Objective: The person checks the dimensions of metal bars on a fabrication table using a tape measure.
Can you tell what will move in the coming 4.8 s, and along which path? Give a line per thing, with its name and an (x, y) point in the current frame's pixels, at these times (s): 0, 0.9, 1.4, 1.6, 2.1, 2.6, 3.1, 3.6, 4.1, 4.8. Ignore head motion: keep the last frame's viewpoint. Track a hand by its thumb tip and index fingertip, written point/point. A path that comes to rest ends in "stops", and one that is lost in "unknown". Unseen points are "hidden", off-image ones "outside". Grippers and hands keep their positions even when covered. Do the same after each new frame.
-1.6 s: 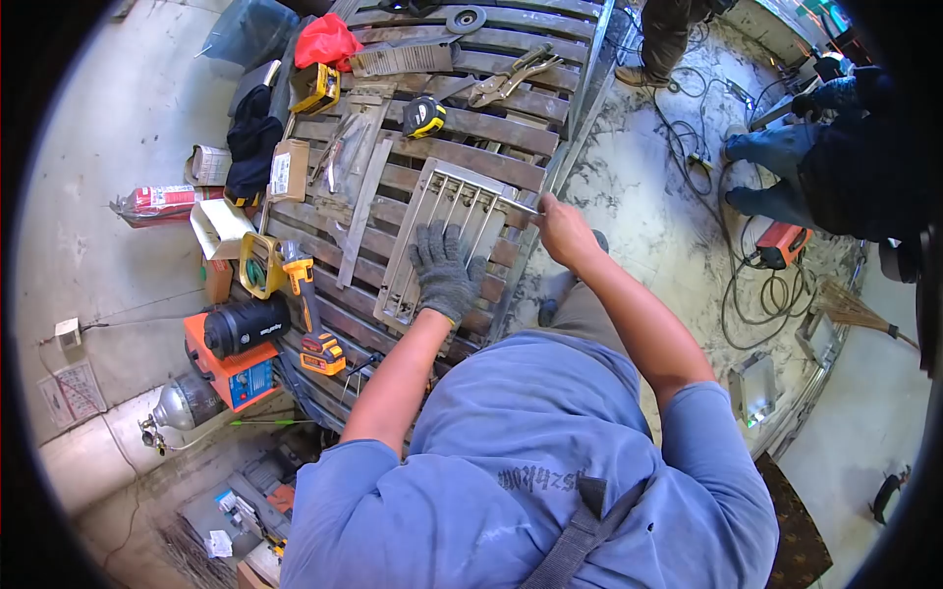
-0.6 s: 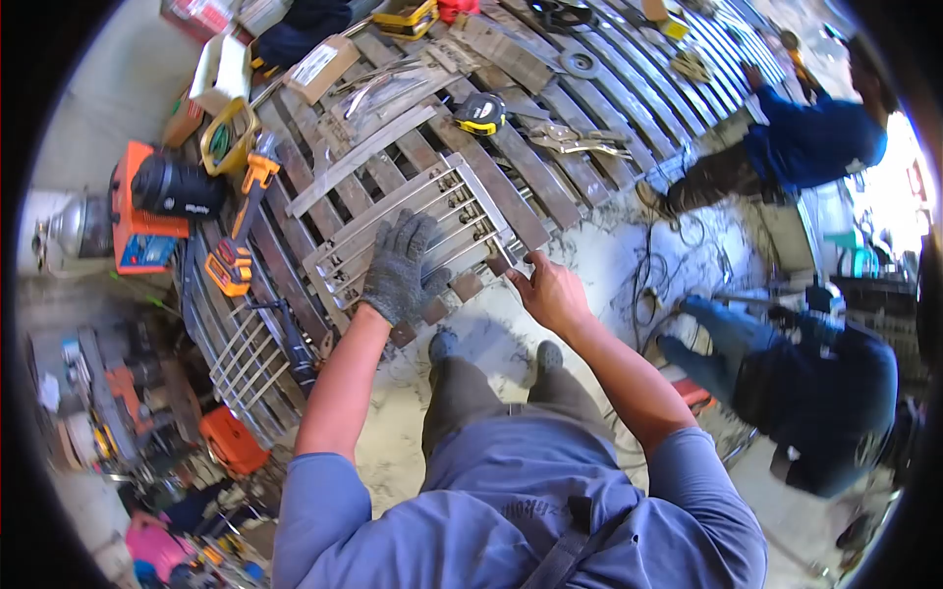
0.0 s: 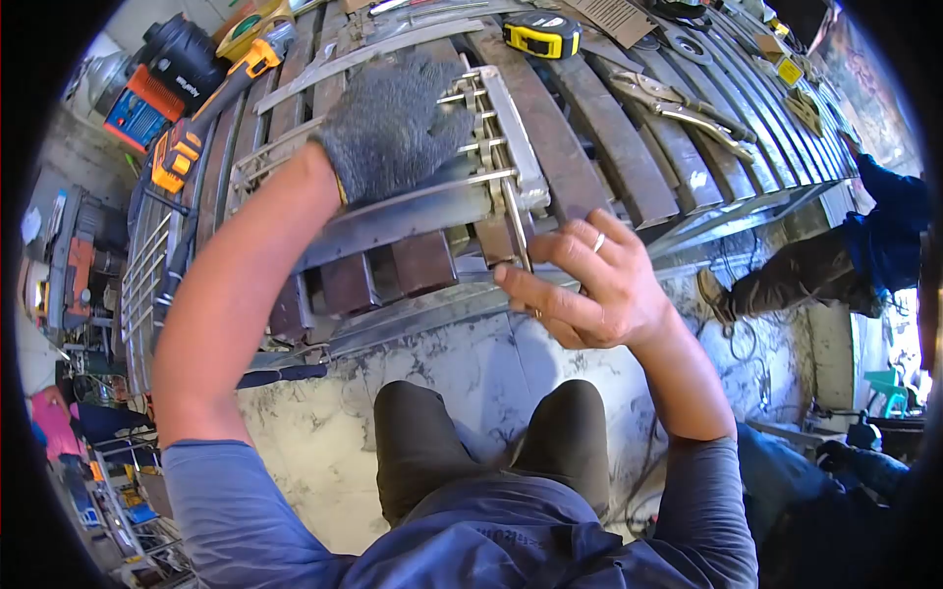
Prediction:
steel grate frame with bars: (390, 169) (406, 154) (409, 152) (407, 145) (405, 151) (398, 172) (398, 173) (382, 153) (376, 140) (372, 134)
round steel rod: (508, 199) (526, 228) (523, 207) (522, 204) (520, 206) (520, 206) (520, 206) (520, 158) (507, 150) (505, 142)
left hand: (453, 117)/(456, 71) (453, 114)/(465, 91) (443, 115)/(459, 92) (444, 114)/(457, 88) (457, 122)/(464, 92) (461, 227)/(469, 96) (450, 233)/(462, 100) (433, 204)/(471, 88) (414, 197)/(479, 74) (407, 190)/(474, 79)
right hand: (531, 299)/(504, 270) (534, 262)/(545, 247) (552, 241)/(580, 213) (557, 239)/(584, 212) (554, 234)/(580, 215) (565, 259)/(588, 218) (530, 40)/outside (532, 58)/(536, 5) (534, 61)/(545, 11) (532, 59)/(543, 10)

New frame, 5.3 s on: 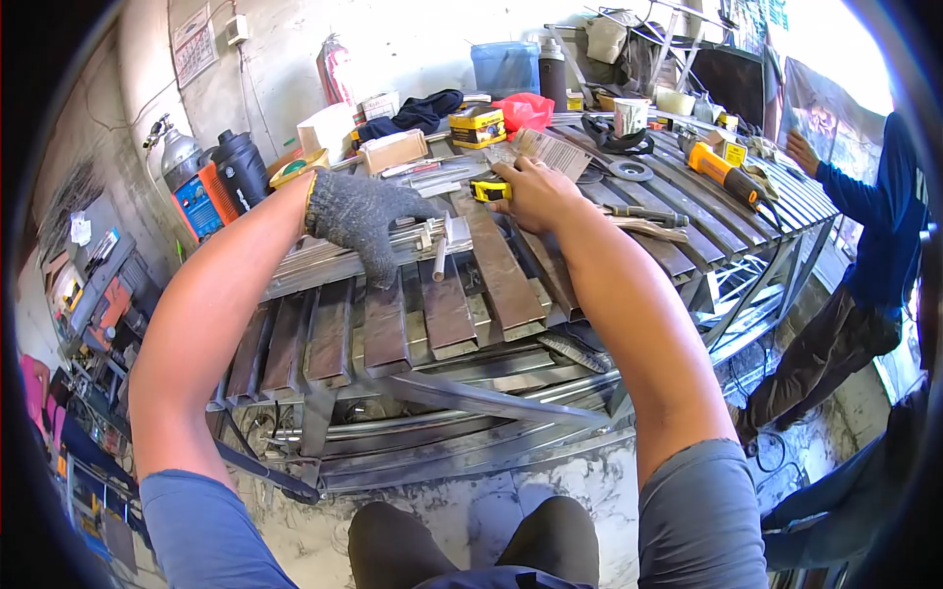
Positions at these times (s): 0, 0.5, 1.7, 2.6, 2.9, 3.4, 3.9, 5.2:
steel grate frame with bars: (361, 253) (361, 248) (353, 187) (340, 196) (339, 194) (315, 189) (300, 191) (249, 157)
round steel rod: (441, 253) (441, 251) (437, 193) (401, 113) outside (505, 351) (454, 302) (353, 123)
yellow and black tape measure: (491, 190) (490, 190) (498, 186) (481, 146) (481, 146) (481, 146) (481, 146) (305, 61)
left hand: (376, 290)/(435, 216) (375, 288)/(432, 215) (356, 180)/(432, 201) (366, 190)/(420, 203) (372, 183)/(417, 197) (348, 197)/(359, 209) (318, 212)/(318, 217) (276, 164)/(278, 150)
right hand: (491, 207)/(499, 167) (492, 204)/(497, 162) (503, 220)/(500, 183) (391, 94)/(386, 86) outside (553, 281)/(538, 314) (486, 226)/(485, 212) (322, 105)/(295, 103)

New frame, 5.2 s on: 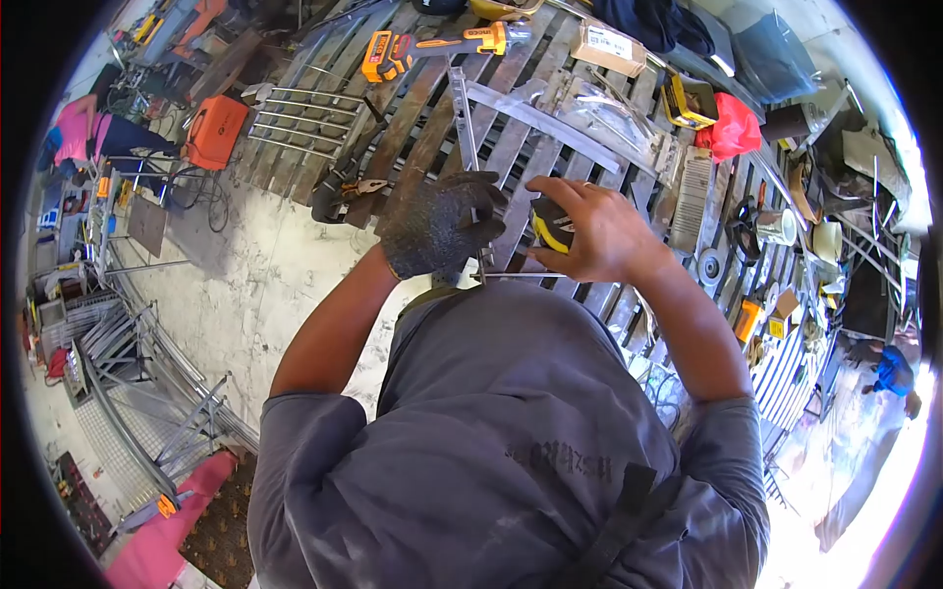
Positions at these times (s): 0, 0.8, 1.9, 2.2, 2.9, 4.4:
steel grate frame with bars: (470, 165) (479, 155) (483, 158) (483, 154) stops
yellow and black tape measure: (554, 225) (637, 224) (626, 241) stops
left hand: (493, 233)/(498, 206) (483, 239)/(471, 232) (488, 255)/(496, 244) stops
right hand: (541, 254)/(533, 185) (632, 233)/(619, 195) (614, 239)/(615, 232) stops

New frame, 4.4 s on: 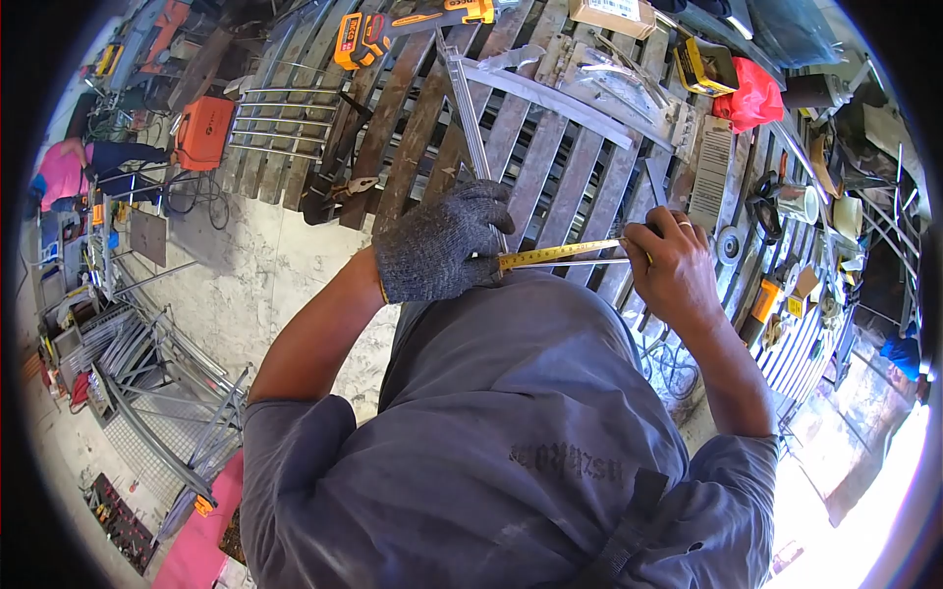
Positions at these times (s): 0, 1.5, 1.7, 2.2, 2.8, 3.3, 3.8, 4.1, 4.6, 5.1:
steel grate frame with bars: (477, 150) (475, 151) (475, 151) (475, 151) (475, 151) (476, 151) (476, 151) (476, 160) (472, 162) (498, 160)
yellow and black tape measure: (642, 246) (642, 246) (642, 246) (641, 247) (641, 247) (641, 247) (640, 248) (662, 286) (644, 371) (591, 388)
left hand: (494, 268)/(501, 252) (494, 269)/(500, 255) (495, 270)/(499, 255) (497, 270)/(500, 255) (495, 269)/(501, 256) (495, 270)/(500, 254) (493, 267)/(500, 256) (468, 243)/(503, 218) (492, 222)/(499, 214) (506, 204)/(533, 195)
right hand: (633, 244)/(632, 235) (631, 243)/(631, 234) (633, 243)/(631, 234) (631, 244)/(631, 234) (632, 244)/(633, 234) (632, 242)/(632, 233) (631, 244)/(632, 236) (645, 287)/(646, 282) (632, 349)/(670, 335) (591, 372)/(593, 368)

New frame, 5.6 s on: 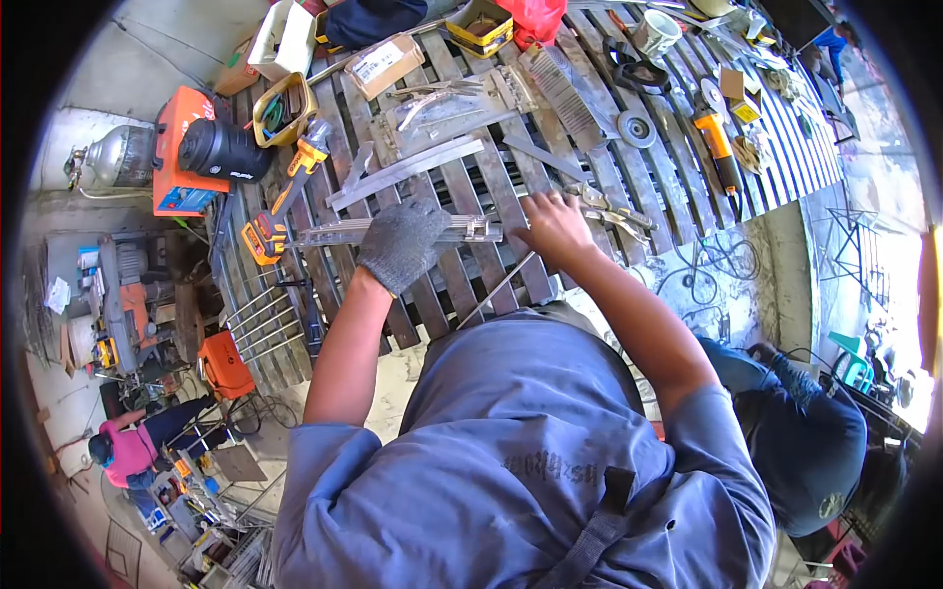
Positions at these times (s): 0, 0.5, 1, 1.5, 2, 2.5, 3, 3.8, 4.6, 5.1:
round steel rod: (501, 286) (500, 278) (524, 284) (530, 288) (603, 369) (527, 324) (502, 303) (472, 281) (470, 261) (467, 252)
yellow and black tape measure: (574, 270) (530, 197) stops
left hand: (440, 240)/(439, 225) (446, 243)/(441, 225) (458, 231)/(444, 213) (457, 229)/(448, 203) (446, 240)/(444, 226) stops
right hand: (517, 233)/(527, 202) (519, 238)/(543, 234) (529, 270)/(532, 279) (542, 265)/(546, 270) (613, 365)/(616, 356) (518, 321)/(533, 310) (489, 302)/(495, 282) (485, 294)/(475, 271) (474, 270)/(479, 249) (473, 257)/(476, 241)

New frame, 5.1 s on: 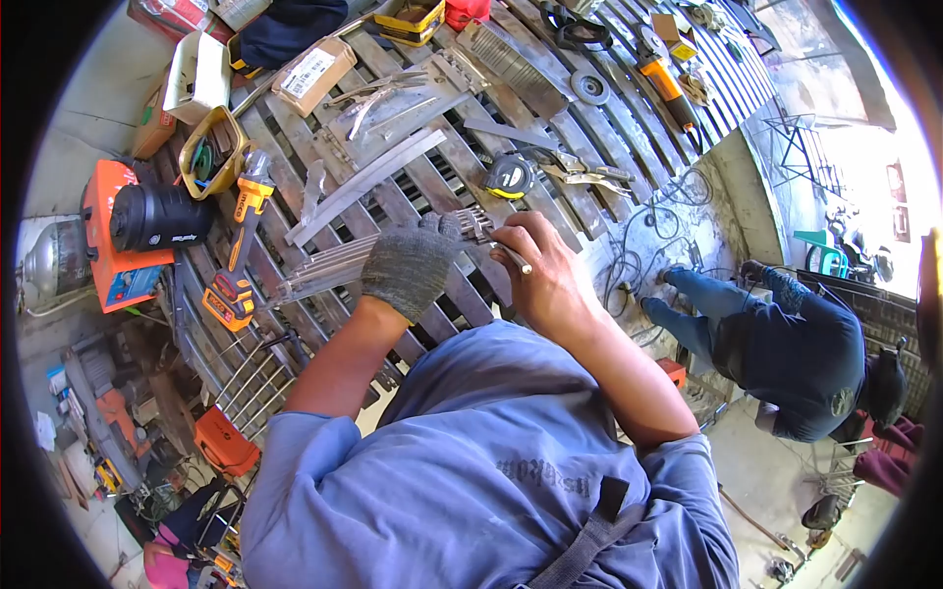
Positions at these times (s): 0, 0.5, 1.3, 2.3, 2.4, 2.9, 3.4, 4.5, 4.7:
steel grate frame with bars: (380, 256) (380, 254) (381, 250) (371, 251) (372, 252) (373, 251) (374, 251) (400, 236) (402, 236)
round steel rod: (504, 250) (508, 243) (510, 236) (499, 236) (499, 236) (500, 229) (496, 233) (519, 229) (572, 249)
left hand: (438, 245)/(440, 229) (434, 244)/(436, 227) (434, 238)/(438, 220) (439, 240)/(442, 224) (439, 240)/(441, 224) (438, 237)/(440, 221) (437, 237)/(438, 221) (441, 234)/(440, 210) (434, 240)/(438, 208)
right hand: (496, 254)/(499, 236) (511, 257)/(506, 230) (513, 241)/(504, 224) (507, 244)/(496, 226) (506, 245)/(496, 226) (516, 238)/(495, 219) (506, 242)/(491, 219) (500, 228)/(510, 221) (554, 226)/(560, 225)

